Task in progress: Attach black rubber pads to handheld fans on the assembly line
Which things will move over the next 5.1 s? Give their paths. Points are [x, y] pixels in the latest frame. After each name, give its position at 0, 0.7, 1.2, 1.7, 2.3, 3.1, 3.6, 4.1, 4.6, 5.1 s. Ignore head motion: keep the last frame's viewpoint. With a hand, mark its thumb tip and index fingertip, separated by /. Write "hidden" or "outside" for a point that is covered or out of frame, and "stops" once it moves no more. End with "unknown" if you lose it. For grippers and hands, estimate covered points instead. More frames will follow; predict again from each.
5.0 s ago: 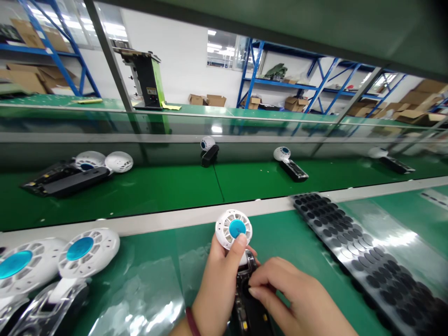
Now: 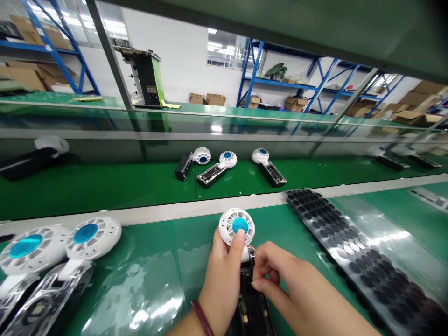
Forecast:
white and black handheld fan: [244, 263] [244, 262] [247, 264] [234, 235] [192, 162] [217, 170] stops
white and black handheld fan: [217, 169] [217, 169] [217, 169] [217, 169] [263, 164] [250, 257] [249, 256] [251, 250] [250, 247] [249, 245]
left hand: [239, 227]/[238, 223] [240, 228]/[239, 223] [238, 229]/[237, 225] [231, 214]/[210, 201] [199, 153]/[194, 145] [232, 203]/[254, 229] [231, 209]/[252, 231] [235, 215]/[245, 217] stops
right hand: [267, 280]/[260, 283] [267, 281]/[257, 285] [256, 275]/[253, 233] unknown

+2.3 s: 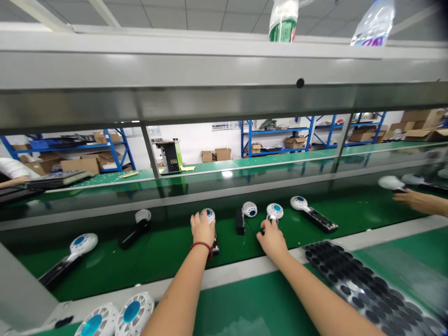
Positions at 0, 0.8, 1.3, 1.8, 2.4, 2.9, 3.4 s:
white and black handheld fan: [211, 229] [228, 250] stops
white and black handheld fan: [272, 220] outside outside [273, 327] [271, 323] [271, 320] [270, 319]
left hand: [216, 216]/[211, 209] [250, 271]/[278, 300] [250, 278]/[277, 304] [255, 284]/[267, 286] [255, 284]/[267, 285] [256, 284]/[266, 287] [255, 286]/[268, 291]
right hand: [256, 228]/[259, 224] [328, 219]/[314, 231] [371, 280]/[364, 307] [284, 330]/outside outside outside outside

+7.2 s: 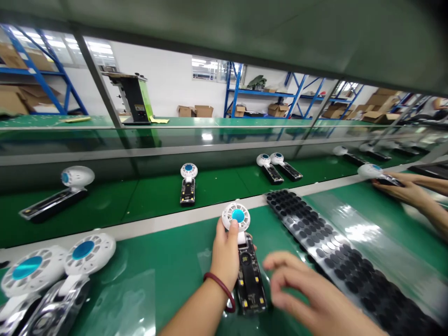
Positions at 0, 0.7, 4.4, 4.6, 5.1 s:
white and black handheld fan: [244, 254] [242, 242] [223, 159] stops
white and black handheld fan: [188, 184] [188, 184] [258, 170] [238, 178] [209, 228]
right hand: [273, 295]/[276, 306] [253, 254]/[254, 261] [254, 180]/[257, 173] [245, 203]/[245, 182] [237, 215]/[230, 218]

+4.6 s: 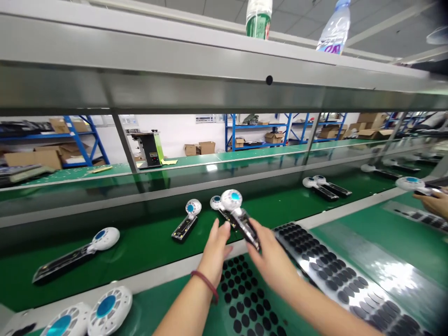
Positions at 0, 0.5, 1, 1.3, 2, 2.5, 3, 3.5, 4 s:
white and black handheld fan: [242, 218] [220, 273] [221, 271] [222, 271] [229, 265] [228, 265] [226, 259] stops
left hand: [225, 224]/[223, 220] [210, 242]/[221, 254] [214, 243]/[221, 250] [217, 242]/[223, 250] [222, 237]/[230, 243] [221, 239]/[230, 245] stops
right hand: [253, 243]/[250, 221] [247, 256]/[241, 259] [249, 260]/[246, 264] [250, 260]/[246, 265] [248, 261]/[243, 261] [250, 266]/[249, 273] [238, 269]/[238, 276] [239, 272]/[237, 277] [237, 273]/[236, 252]

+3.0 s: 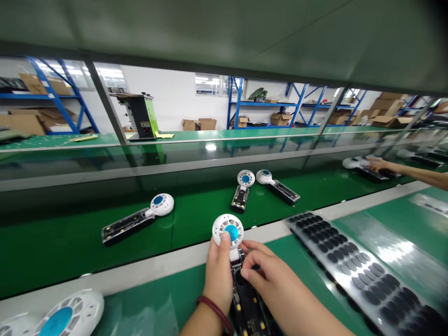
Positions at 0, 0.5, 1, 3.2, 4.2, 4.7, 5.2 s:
white and black handheld fan: [237, 267] [237, 266] [237, 266] [312, 177] stops
white and black handheld fan: [243, 190] [243, 190] [243, 190] [216, 264] [227, 265] [229, 258] [228, 257]
left hand: [224, 230]/[234, 235] [224, 231]/[232, 231] [224, 231]/[234, 235] [203, 228]/[226, 237] [224, 229]/[222, 225] stops
right hand: [247, 270]/[249, 281] [247, 271]/[245, 280] [244, 272]/[243, 244] [248, 255]/[240, 259] [238, 255]/[238, 268] [241, 254]/[241, 267] [242, 256]/[237, 269]

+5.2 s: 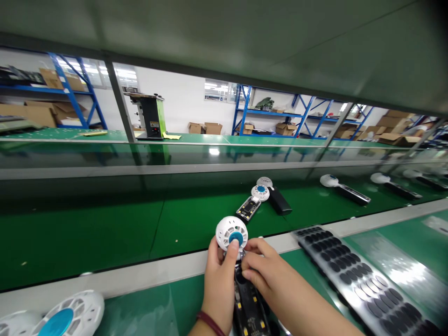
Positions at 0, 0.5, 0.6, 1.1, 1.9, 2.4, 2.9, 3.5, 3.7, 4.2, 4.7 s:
white and black handheld fan: [240, 269] [239, 269] [239, 268] [244, 265] [201, 202] [212, 204] stops
white and black handheld fan: [253, 203] [253, 203] [253, 203] [253, 203] [281, 198] [215, 255] [220, 307] [220, 315] [221, 314] [221, 307] [224, 303]
left hand: [233, 239]/[229, 235] [232, 238]/[229, 233] [233, 238]/[228, 233] [237, 239]/[231, 235] [197, 187]/[189, 182] [201, 212]/[218, 221] [201, 254]/[213, 259] [205, 261]/[213, 259] [208, 262]/[211, 257] [214, 264]/[216, 260] [214, 263]/[212, 261]
right hand: [249, 268]/[245, 281] [248, 272]/[242, 272] [247, 273]/[244, 247] [241, 276]/[240, 243] [266, 205]/[265, 203] [256, 259]/[246, 252] [246, 270]/[234, 270] [242, 286]/[245, 296] [234, 303]/[235, 314] [235, 305]/[236, 315] [237, 310]/[235, 320]

